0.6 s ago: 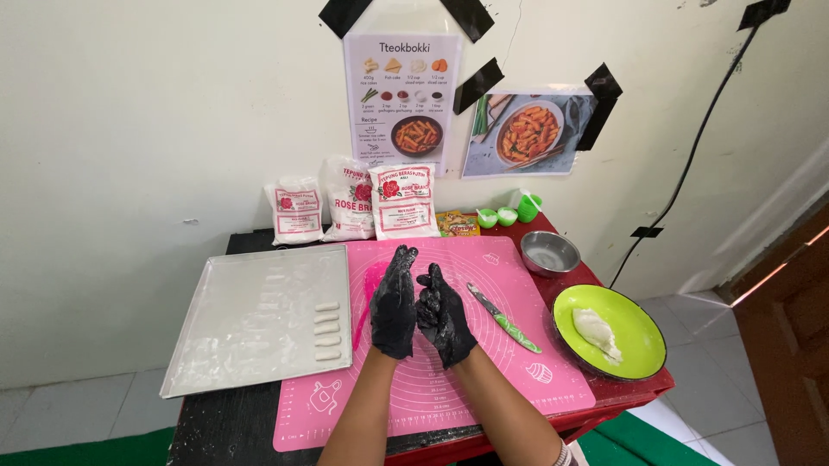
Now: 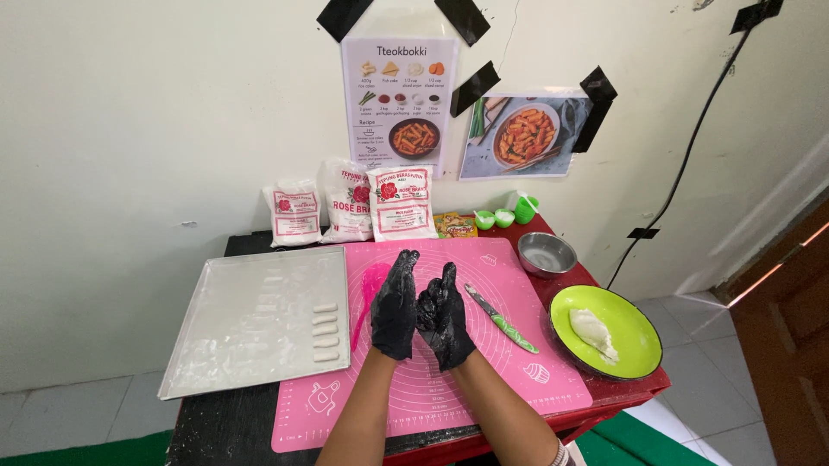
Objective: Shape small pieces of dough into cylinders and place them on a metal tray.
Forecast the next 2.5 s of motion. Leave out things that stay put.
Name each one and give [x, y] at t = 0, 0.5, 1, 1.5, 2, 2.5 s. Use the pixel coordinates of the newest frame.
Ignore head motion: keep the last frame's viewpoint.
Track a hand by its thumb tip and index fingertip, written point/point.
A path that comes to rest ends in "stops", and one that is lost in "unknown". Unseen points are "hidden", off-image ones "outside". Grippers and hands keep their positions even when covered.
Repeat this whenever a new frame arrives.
small white dough piece: hidden [431, 284] [411, 263] [390, 265] [382, 284] [392, 284]
left hand: [408, 275]/[415, 256] [419, 275]/[414, 258] [410, 271]/[401, 256] [393, 263]/[385, 253] [370, 262]/[392, 270] [390, 268]/[405, 277]
right hand: [445, 271]/[440, 296] [457, 265]/[430, 270] [463, 256]/[423, 245] [464, 265]/[417, 252] [477, 263]/[436, 249] [466, 259]/[427, 249]

